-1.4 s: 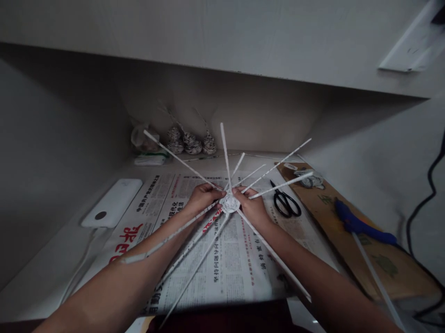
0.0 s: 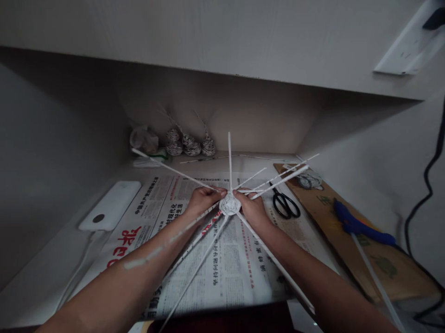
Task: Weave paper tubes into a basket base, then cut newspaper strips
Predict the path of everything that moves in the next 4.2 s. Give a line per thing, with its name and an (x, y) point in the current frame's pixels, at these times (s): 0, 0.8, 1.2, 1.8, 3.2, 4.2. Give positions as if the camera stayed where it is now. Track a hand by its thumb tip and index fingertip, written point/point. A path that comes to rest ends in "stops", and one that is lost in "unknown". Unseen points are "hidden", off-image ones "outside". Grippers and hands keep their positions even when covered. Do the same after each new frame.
left hand: (232, 196)/(228, 193) (232, 195)/(225, 192) (229, 196)/(225, 193) (226, 188)/(227, 193) (234, 199)/(226, 197) (236, 203)/(223, 200)

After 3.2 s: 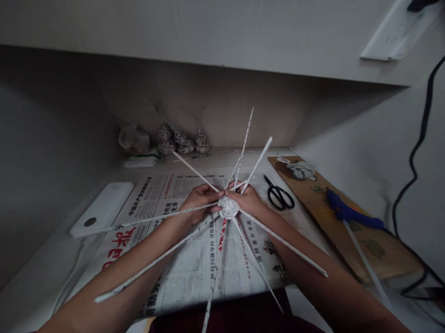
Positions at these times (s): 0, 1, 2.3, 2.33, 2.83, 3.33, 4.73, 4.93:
woven paper tube basket with long spokes: (228, 206) (227, 208) (221, 205) (220, 205) (220, 196) (220, 200) (228, 202) (227, 201)
left hand: (228, 194)/(221, 193) (230, 198)/(218, 196) (220, 194)/(218, 194) (220, 195)/(218, 194) (219, 189)/(217, 189) (221, 189)/(215, 189) (228, 197)/(221, 190) (227, 193)/(221, 190)
right hand: (225, 192)/(228, 194) (226, 193)/(229, 195) (222, 194)/(221, 192) (221, 195)/(219, 192) (236, 176)/(230, 178) (221, 192)/(224, 194) (233, 183)/(232, 189) (234, 183)/(233, 192)

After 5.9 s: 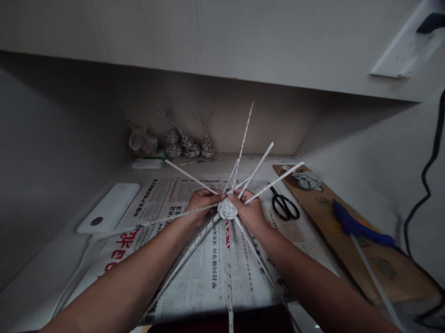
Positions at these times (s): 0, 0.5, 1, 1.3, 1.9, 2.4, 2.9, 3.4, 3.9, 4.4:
left hand: (230, 198)/(225, 195) (230, 200)/(224, 196) (231, 196)/(224, 196) (233, 197)/(225, 195) (227, 199)/(226, 198) (228, 195)/(224, 196) (230, 197)/(221, 193) (228, 198)/(222, 195) (225, 203)/(224, 191) (230, 207)/(223, 198)

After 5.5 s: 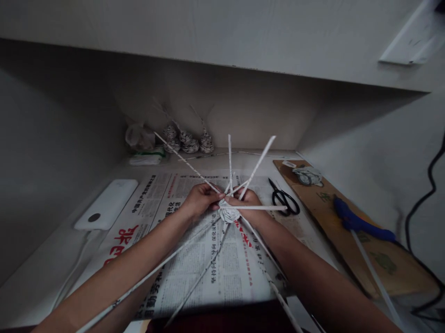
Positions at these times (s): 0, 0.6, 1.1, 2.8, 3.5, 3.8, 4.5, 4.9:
woven paper tube basket with long spokes: (229, 211) (228, 211) (228, 214) (225, 210) (224, 199) (224, 195) (221, 191) (229, 203)
right hand: (225, 198)/(228, 198) (227, 196)/(226, 198) (227, 198)/(230, 202) (227, 190)/(229, 198) (234, 185)/(229, 207) (223, 192)/(224, 196) (236, 199)/(228, 189) (227, 190)/(228, 191)

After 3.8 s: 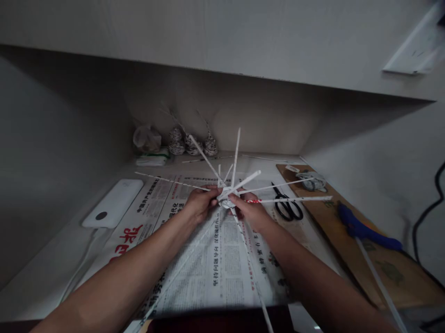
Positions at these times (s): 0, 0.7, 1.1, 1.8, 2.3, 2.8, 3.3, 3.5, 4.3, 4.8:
woven paper tube basket with long spokes: (227, 198) (225, 194) (232, 205) (233, 207) (233, 208) (234, 207) (234, 206) (234, 204) (235, 208) (232, 214)
left hand: (223, 189)/(218, 188) (221, 187)/(217, 186) (232, 197)/(222, 194) (232, 196)/(224, 194) (234, 196)/(224, 194) (231, 195)/(228, 195) (232, 196)/(229, 193) (231, 194)/(228, 193) (231, 202)/(229, 198) (229, 196)/(224, 195)
right hand: (227, 195)/(227, 199) (239, 202)/(231, 192) (230, 193)/(231, 193) (234, 192)/(235, 192) (231, 192)/(234, 197) (233, 192)/(233, 196) (234, 193)/(237, 196) (235, 192)/(237, 194) (233, 193)/(237, 196) (230, 200)/(231, 202)

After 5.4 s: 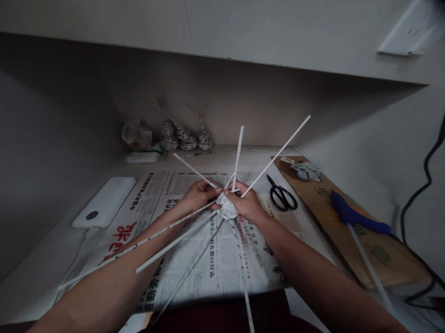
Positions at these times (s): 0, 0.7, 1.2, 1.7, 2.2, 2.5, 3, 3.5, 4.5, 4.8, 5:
left hand: (227, 191)/(218, 191) (230, 197)/(220, 192) (229, 200)/(216, 195) (227, 196)/(221, 188) (223, 191)/(219, 191) stops
right hand: (224, 191)/(227, 193) (225, 192)/(227, 194) (225, 191)/(227, 194) (225, 188)/(231, 193) (225, 188)/(227, 186) (227, 187)/(227, 187) (225, 188)/(227, 190) (233, 182)/(233, 190) (224, 187)/(226, 193) stops

